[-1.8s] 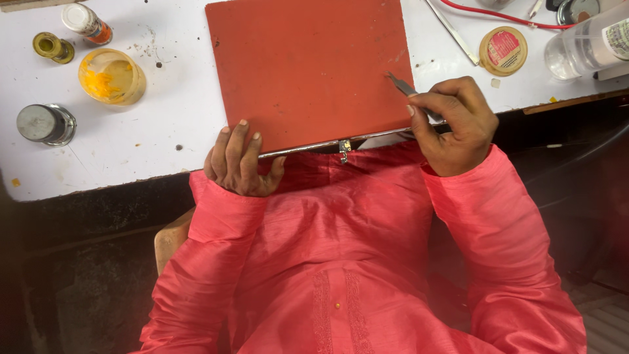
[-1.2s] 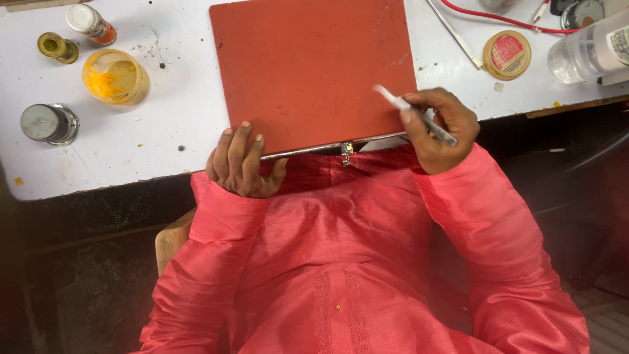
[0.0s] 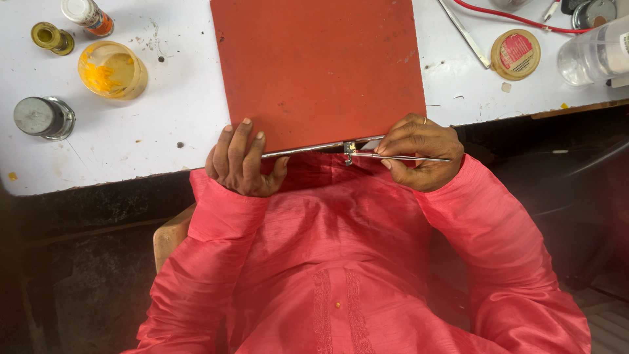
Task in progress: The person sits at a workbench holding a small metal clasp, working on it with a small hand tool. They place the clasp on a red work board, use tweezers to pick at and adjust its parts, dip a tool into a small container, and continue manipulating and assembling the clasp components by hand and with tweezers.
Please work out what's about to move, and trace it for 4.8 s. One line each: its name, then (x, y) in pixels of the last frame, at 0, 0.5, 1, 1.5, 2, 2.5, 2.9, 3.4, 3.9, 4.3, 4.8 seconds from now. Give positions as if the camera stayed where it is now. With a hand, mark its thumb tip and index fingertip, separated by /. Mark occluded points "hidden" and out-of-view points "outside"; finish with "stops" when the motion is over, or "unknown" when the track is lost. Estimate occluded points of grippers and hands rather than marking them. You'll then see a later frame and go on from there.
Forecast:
left hand: (283, 150)/(258, 135) (284, 151)/(259, 135) (319, 167)/(267, 136) (342, 171)/(278, 126) stops

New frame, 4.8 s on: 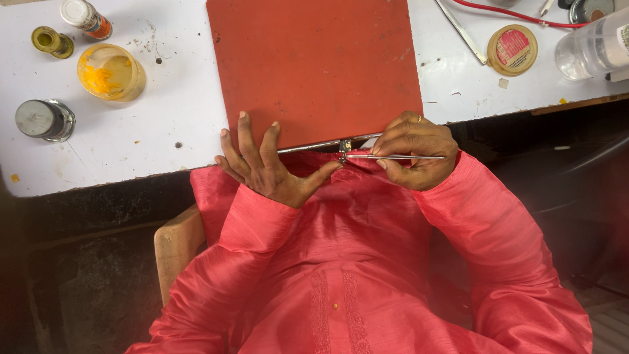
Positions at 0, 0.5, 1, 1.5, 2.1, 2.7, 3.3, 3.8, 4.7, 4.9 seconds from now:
metal tweezers: (395, 157) (394, 156) (395, 155) (395, 156) (395, 153) (405, 143) (422, 156) (397, 142) (391, 142) (392, 141)
left hand: (338, 164)/(275, 125) (337, 162)/(273, 124) (337, 160)/(273, 122) (336, 160)/(273, 122) (337, 161)/(272, 121) (340, 163)/(311, 147) (309, 142)/(296, 132) (304, 144)/(294, 132) stops
right hand: (383, 161)/(380, 153) (382, 158)/(380, 152) (384, 157)/(381, 150) (382, 157)/(380, 151) (383, 155)/(380, 147) (390, 147)/(392, 140) (440, 145)/(401, 145) (414, 136)/(397, 135) (404, 136)/(392, 135) (403, 134)/(394, 134)

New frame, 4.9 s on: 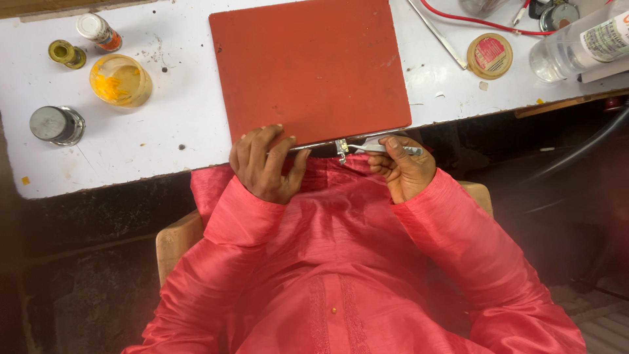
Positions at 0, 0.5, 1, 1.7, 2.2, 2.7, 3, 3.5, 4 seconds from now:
metal tweezers: (384, 148) (387, 165) (385, 95) (383, 99) (385, 100) (380, 106) (385, 103) (376, 111) (376, 113)
small metal clasp piece: (342, 149) (340, 167) (330, 92) (321, 79) (319, 77) (314, 93) stops
left hand: (304, 150)/(290, 140) (300, 147)/(289, 135) (325, 78)/(323, 73) (322, 72)/(314, 71) (312, 83)/(325, 53) (307, 109)/(302, 93) (305, 105)/(304, 97) (306, 108)/(304, 98) (310, 107)/(306, 98)
right hand: (395, 142)/(386, 142) (398, 155)/(390, 155) (386, 87)/(380, 86) (373, 105)/(371, 91) (372, 105)/(371, 91) (366, 110)/(365, 96) (370, 107)/(369, 95) (361, 111)/(360, 101) (362, 113)/(359, 103)

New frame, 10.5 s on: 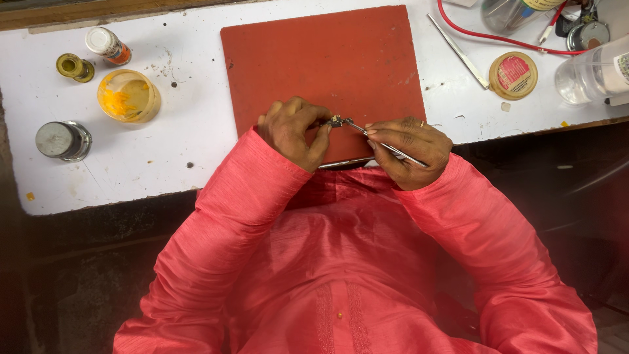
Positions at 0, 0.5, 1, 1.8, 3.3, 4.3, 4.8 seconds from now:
metal tweezers: (388, 146) (388, 146) (401, 132) (417, 113) (440, 64) (439, 86) (439, 86)
round yellow plastic container: (129, 96) (129, 96) (129, 96) (129, 96) (205, 95) (239, 95) (240, 97)
small thin metal blade: hidden hidden hidden hidden (198, 106) (236, 109) hidden
left hand: (326, 129)/(327, 119) (326, 128)/(328, 118) (326, 127)/(328, 116) (297, 107)/(288, 81) (238, 111)/(152, 88) (249, 102)/(203, 90) (255, 104)/(206, 96)
right hand: (372, 137)/(372, 131) (374, 138)/(375, 130) (385, 132)/(387, 119) (405, 112)/(406, 100) (432, 79)/(447, 84) (253, 109)/(245, 104) (250, 117)/(249, 116)

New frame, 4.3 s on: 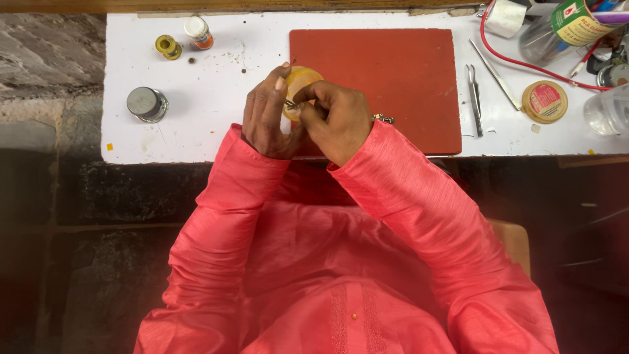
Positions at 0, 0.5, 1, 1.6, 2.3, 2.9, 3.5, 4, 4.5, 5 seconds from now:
small thin metal blade: (292, 104) hidden hidden hidden hidden (324, 96) (354, 92) (317, 89) (361, 81) (323, 93)
left hand: (303, 99)/(277, 80) (308, 102)/(279, 84) (303, 100)/(286, 87) (312, 104)/(285, 84) (315, 106)/(284, 87) (320, 105)/(270, 77) (319, 107)/(267, 72) (322, 115)/(269, 75) (317, 109)/(268, 73) (318, 112)/(278, 79)
right hand: (307, 106)/(299, 101) (301, 113)/(300, 113) (298, 114)/(301, 113) (305, 111)/(296, 111) (301, 112)/(299, 114) (334, 98)/(334, 97) (364, 98)/(364, 79) (339, 94)/(333, 87) (379, 88)/(381, 83) (339, 94)/(340, 91)

